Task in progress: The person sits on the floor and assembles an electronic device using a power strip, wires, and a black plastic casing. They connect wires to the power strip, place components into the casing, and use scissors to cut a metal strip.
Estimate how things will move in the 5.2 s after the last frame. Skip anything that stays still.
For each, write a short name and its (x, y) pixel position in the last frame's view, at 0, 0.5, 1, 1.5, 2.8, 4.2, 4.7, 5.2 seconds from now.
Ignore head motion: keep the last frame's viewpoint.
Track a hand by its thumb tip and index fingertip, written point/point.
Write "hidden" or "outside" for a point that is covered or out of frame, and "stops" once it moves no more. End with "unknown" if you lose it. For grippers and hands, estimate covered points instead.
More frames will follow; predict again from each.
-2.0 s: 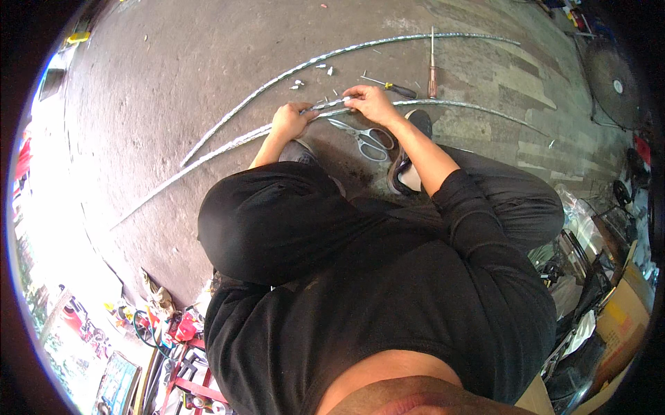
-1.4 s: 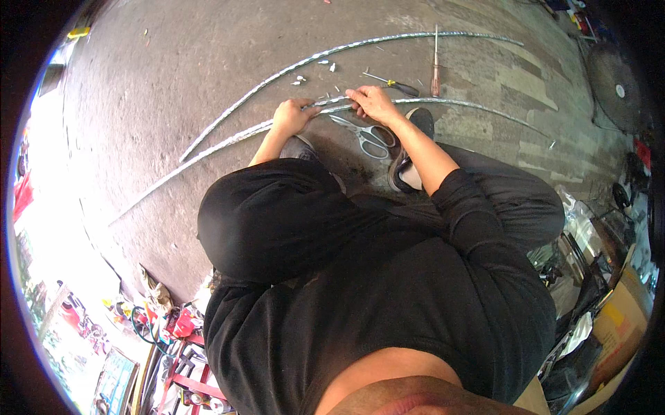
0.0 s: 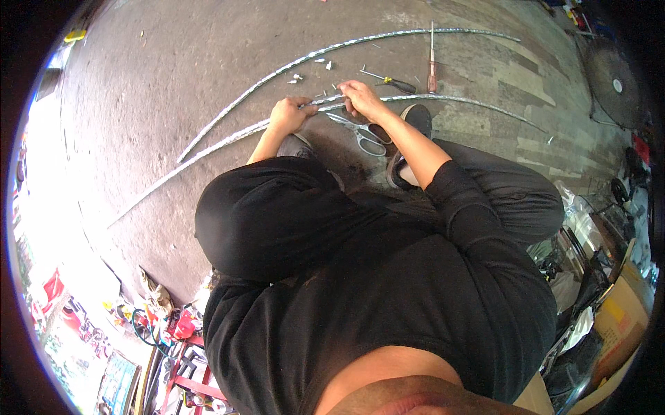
small silver end cap: (329, 65) (329, 65) (329, 65) (329, 65) (329, 65) (328, 95) (329, 95) hidden
left hand: (316, 109)/(311, 103) (316, 110)/(311, 103) (316, 111)/(310, 105) (318, 110)/(312, 104) (316, 111)/(310, 105) (302, 106)/(296, 100) stops
right hand: (342, 87)/(339, 89) (344, 85)/(339, 88) (344, 86)/(340, 92) (344, 88)/(340, 86) (336, 85)/(336, 87) (330, 97)/(327, 91) (328, 89)/(331, 102) (328, 89)/(329, 88)

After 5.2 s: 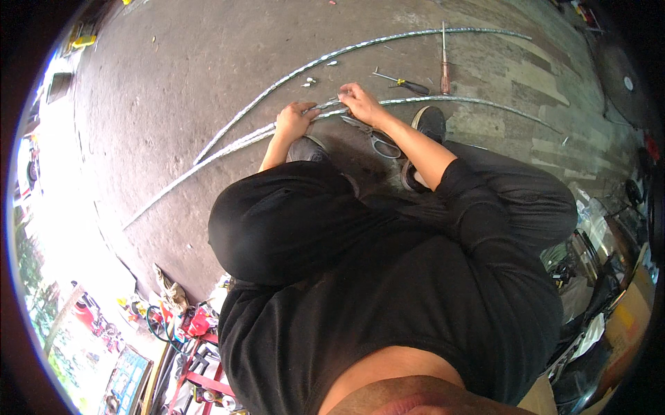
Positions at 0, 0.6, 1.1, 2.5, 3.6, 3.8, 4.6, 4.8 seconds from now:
small silver end cap: (332, 63) (332, 63) (332, 63) (330, 65) (346, 98) (346, 97) hidden hidden
right hand: (337, 94)/(338, 92) (331, 94)/(332, 98) (333, 95)/(333, 98) (332, 69)/(332, 62) (347, 97)/(346, 102) (346, 94)/(350, 106) (345, 90)/(342, 93) (346, 97)/(341, 99)

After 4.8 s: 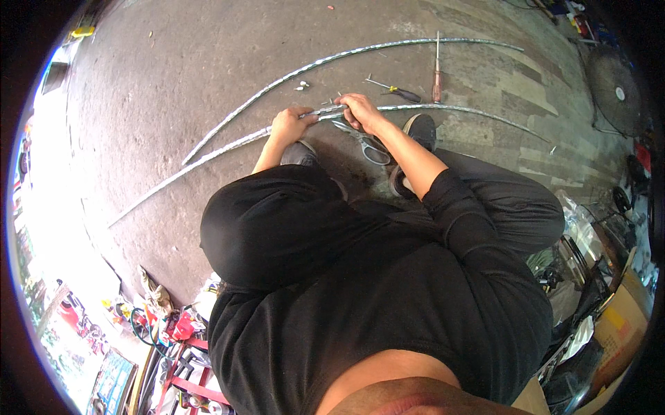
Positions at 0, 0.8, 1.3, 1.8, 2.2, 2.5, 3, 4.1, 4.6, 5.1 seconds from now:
small silver end cap: (299, 88) (299, 88) (299, 88) (299, 88) (299, 88) (299, 88) (299, 88) (350, 100) (344, 104) hidden
right hand: (342, 101)/(336, 103) (342, 96)/(341, 95) (338, 97)/(335, 102) (342, 99)/(339, 99) (339, 101)/(338, 98) (336, 102)/(334, 99) (331, 98)/(332, 106) (347, 104)/(346, 97) (345, 101)/(348, 106) (348, 90)/(348, 94)

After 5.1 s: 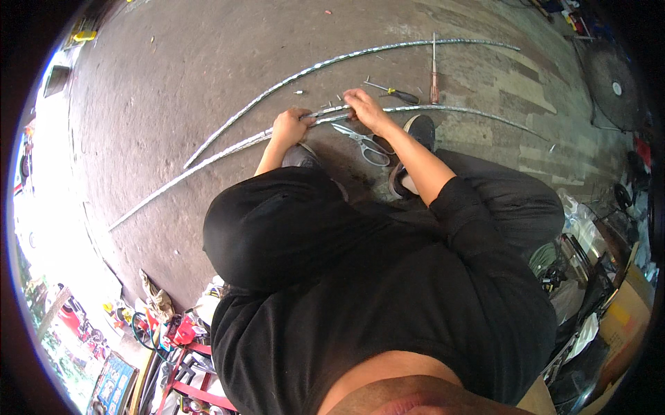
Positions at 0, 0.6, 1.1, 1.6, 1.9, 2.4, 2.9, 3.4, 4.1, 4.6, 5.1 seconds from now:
small silver end cap: (299, 92) (299, 92) (299, 92) (299, 92) (299, 92) (299, 92) (299, 92) (320, 98) (353, 108) stops
left hand: (313, 119)/(308, 113) (310, 123)/(306, 116) (311, 122)/(308, 116) (311, 123)/(308, 117) (312, 121)/(308, 115) (312, 126)/(309, 118) (315, 126)/(311, 120) (320, 134)/(315, 123) (322, 121)/(317, 114) stops
right hand: (345, 93)/(345, 97) (339, 100)/(336, 105) (341, 97)/(338, 103) (340, 99)/(338, 101) (339, 101)/(337, 107) (339, 104)/(338, 109) (341, 107)/(338, 114) (301, 98)/(300, 88) (353, 113)/(349, 106) stops

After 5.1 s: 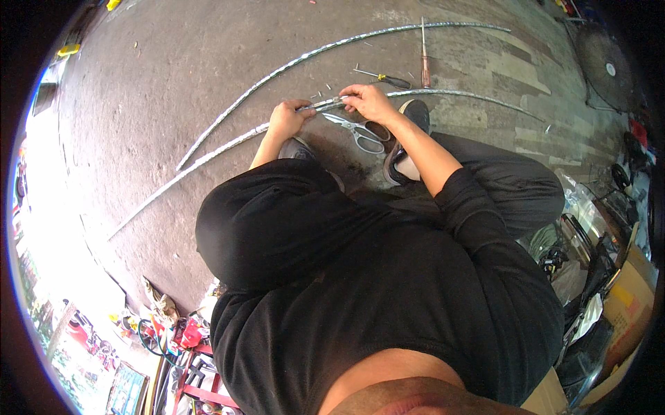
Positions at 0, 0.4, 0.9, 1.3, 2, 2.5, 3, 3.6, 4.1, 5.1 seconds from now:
right hand: (344, 101)/(340, 97) (345, 100)/(341, 97) (344, 100)/(340, 97) (344, 102)/(342, 99) (342, 88)/(346, 108) (341, 91)/(339, 95) (337, 89)/(336, 89) (338, 90)/(335, 94) (337, 90)/(335, 96) (371, 129)/(372, 126)

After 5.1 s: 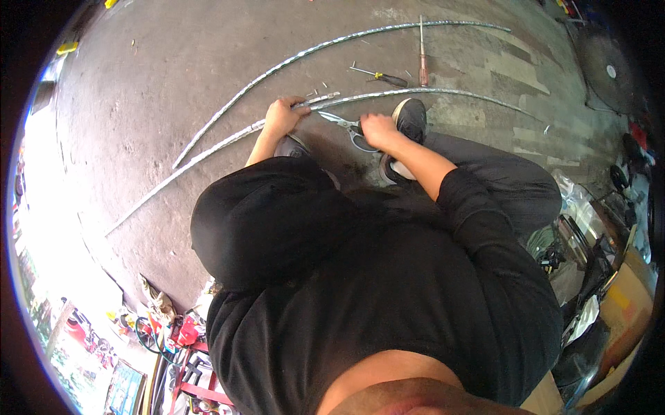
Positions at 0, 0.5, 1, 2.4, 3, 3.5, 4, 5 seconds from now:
metal strip in printed film: (235, 136) (231, 123) (230, 137) (220, 140) stops
gray-handled scissors: (351, 127) (370, 88) (377, 66) (277, 122) (268, 135) (272, 130) (279, 120) (282, 121)
yellow and black screwdriver: (378, 76) (378, 76) hidden (282, 122) (276, 137) (285, 132) (292, 123) (298, 126)
long red-handled screwdriver: (422, 54) (422, 54) (422, 54) (260, 103) (251, 116) (256, 109) (264, 104) (269, 105)
left hand: (307, 111)/(303, 104) (298, 94)/(298, 84) (293, 102)/(291, 94) (275, 108)/(271, 105) (267, 121)/(264, 117) (270, 116)/(267, 113) (277, 110)/(275, 106) (279, 108)/(280, 106)
right hand: (367, 127)/(369, 124) (389, 98)/(390, 88) (391, 74)/(392, 69) (401, 72)/(404, 69) (362, 42)/(363, 37) (352, 52)/(355, 48) (339, 56)/(335, 54) (327, 73)/(328, 72)

